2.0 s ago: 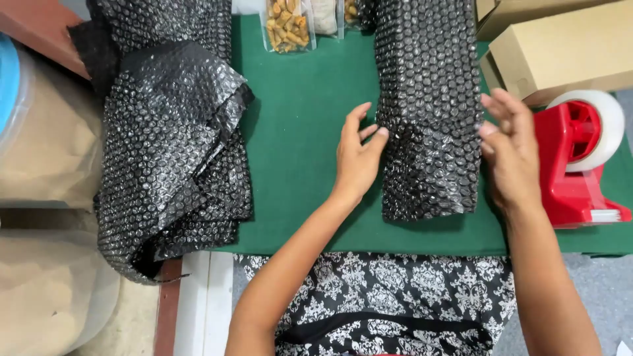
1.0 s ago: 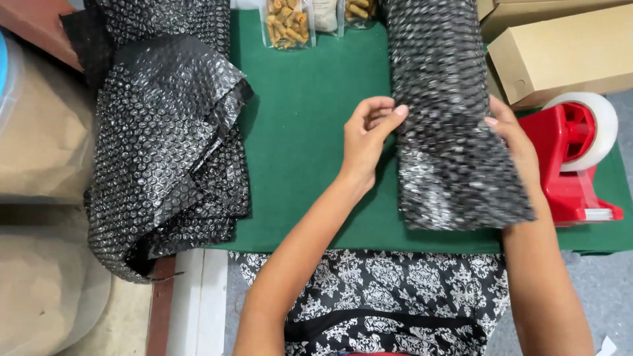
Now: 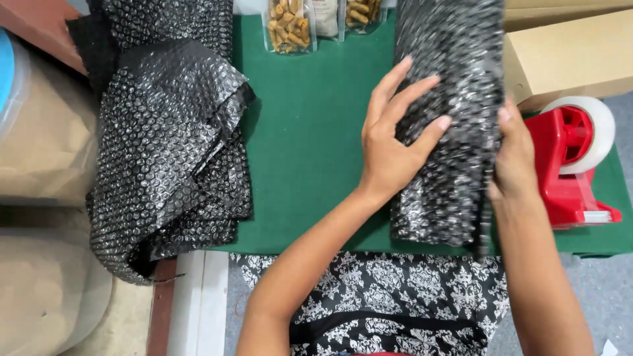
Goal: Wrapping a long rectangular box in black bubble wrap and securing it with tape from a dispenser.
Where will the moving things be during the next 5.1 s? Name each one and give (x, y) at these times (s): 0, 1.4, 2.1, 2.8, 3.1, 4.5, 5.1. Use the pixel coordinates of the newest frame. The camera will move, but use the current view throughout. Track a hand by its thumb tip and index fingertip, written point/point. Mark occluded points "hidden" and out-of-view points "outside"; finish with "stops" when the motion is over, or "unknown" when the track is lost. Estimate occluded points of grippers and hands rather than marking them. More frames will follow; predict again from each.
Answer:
long box wrapped in black bubble wrap: (449, 99) (423, 87) (425, 87) (421, 86) stops
left hand: (443, 118)/(434, 82) (379, 200)/(387, 190) (448, 223)/(436, 211) (437, 224)/(441, 222) (423, 228)/(438, 209) (368, 159)/(390, 153) (384, 173)/(390, 160)
right hand: (496, 109)/(484, 87) (461, 192)/(483, 167) (464, 193)/(471, 189) (475, 164)/(471, 154) (471, 155)/(464, 149) (477, 150)/(457, 159) (455, 161)/(453, 153)

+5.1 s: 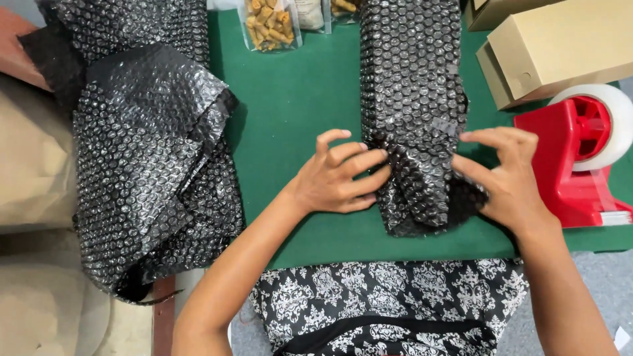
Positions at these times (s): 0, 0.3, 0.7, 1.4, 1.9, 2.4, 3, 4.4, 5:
left hand: (379, 186)/(384, 173) (383, 202)/(389, 164) (372, 211)/(388, 164) (389, 209)/(383, 190) (433, 206)/(432, 194) (442, 219)/(445, 204) (470, 245)/(447, 179) (417, 214)/(431, 186) (370, 161)/(370, 161)
right hand: (455, 168)/(453, 160) (438, 171)/(445, 160) (437, 178)/(444, 161) (443, 185)/(451, 170) (459, 199)/(446, 179) (466, 252)/(464, 192) (476, 197)/(475, 195) (472, 163)/(445, 163) (457, 172)/(440, 165)

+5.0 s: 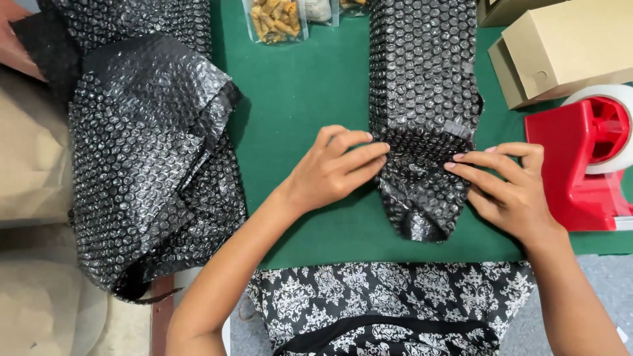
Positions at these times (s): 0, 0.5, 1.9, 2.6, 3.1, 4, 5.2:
left hand: (380, 161)/(380, 161) (367, 160)/(377, 162) (377, 175)/(387, 164) (403, 172)/(392, 179) (409, 191)/(390, 190) (432, 215)/(412, 180) (379, 196)/(419, 167)
right hand: (468, 173)/(452, 165) (469, 174)/(451, 168) (460, 178)/(442, 171) (470, 180)/(441, 175) (470, 181)/(442, 176) (462, 181)/(444, 176) (452, 183)/(438, 173)

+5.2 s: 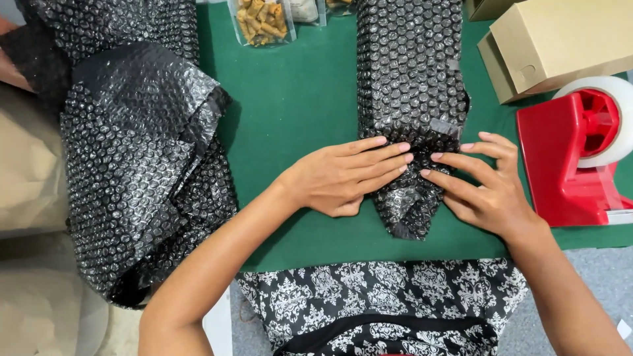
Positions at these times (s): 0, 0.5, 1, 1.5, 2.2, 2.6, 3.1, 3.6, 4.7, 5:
long box wrapped in black bubble wrap: (410, 80) (408, 79) (408, 76) (406, 64) (405, 63) (411, 75) (408, 73) stops
left hand: (367, 196)/(406, 166) (368, 190)/(393, 178) (385, 212)/(397, 159) (388, 156)/(390, 143) (395, 154)/(386, 149) (383, 224)/(384, 211) (423, 171)/(422, 153) (409, 158)/(420, 158) (369, 189)/(398, 162) (385, 173)/(389, 163)
right hand: (440, 181)/(425, 171) (440, 180)/(427, 171) (456, 160)/(446, 154) (437, 175)/(461, 146) (452, 159)/(501, 136) (461, 178)/(454, 173) (455, 178)/(430, 176) (438, 173)/(422, 165) (430, 179)/(415, 163) (431, 175)/(420, 158)

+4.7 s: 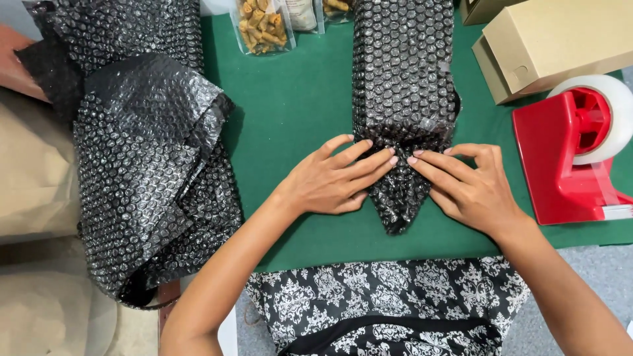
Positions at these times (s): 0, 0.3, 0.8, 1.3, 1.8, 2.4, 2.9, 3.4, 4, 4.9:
long box wrapped in black bubble wrap: (405, 74) (402, 73) (399, 65) (402, 59) (400, 60) (403, 58) (407, 56) (408, 56) (412, 51) (406, 61)
left hand: (368, 189)/(395, 161) (381, 172)/(385, 162) (384, 149)/(375, 150) (392, 129)/(384, 129) (404, 111)/(384, 117) (403, 88)/(377, 103) (366, 120)/(356, 128) (377, 149)/(364, 144) (422, 126)/(436, 83) (413, 126)/(401, 99)
right hand: (427, 177)/(411, 163) (427, 174)/(415, 157) (412, 171)/(451, 151) (440, 118)/(447, 115) (448, 104)/(457, 106) (446, 85)/(452, 98) (434, 80)/(453, 95) (429, 83)/(473, 101) (494, 51)/(488, 48) (444, 99)/(453, 97)

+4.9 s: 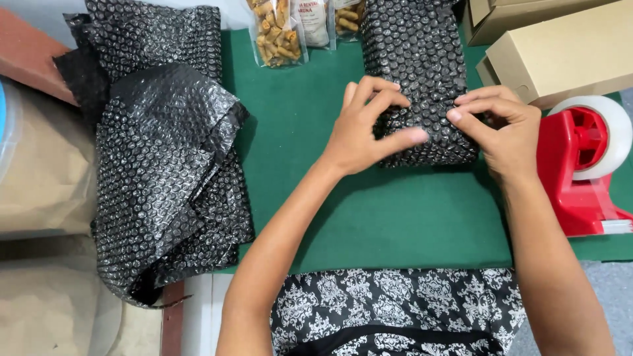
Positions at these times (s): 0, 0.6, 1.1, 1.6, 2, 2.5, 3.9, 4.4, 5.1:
long box wrapped in black bubble wrap: (415, 75) (421, 69) (418, 68) (417, 72) (418, 71) (419, 89) (409, 89) (410, 87) (411, 76)
left hand: (421, 135)/(410, 111) (418, 101)/(429, 82) (416, 125)/(431, 105) (423, 119)/(429, 99) (420, 120)/(372, 61) (402, 138)/(388, 73) (348, 158)/(346, 158) (367, 182)/(361, 171) (398, 156)/(405, 129)
right hand: (450, 112)/(458, 110) (456, 106)/(473, 94) (454, 100)/(468, 93) (446, 107)/(466, 92) (442, 95)/(454, 66) (486, 122)/(507, 113) (406, 134)/(414, 112) (401, 136)/(416, 135) (400, 111)/(420, 114)

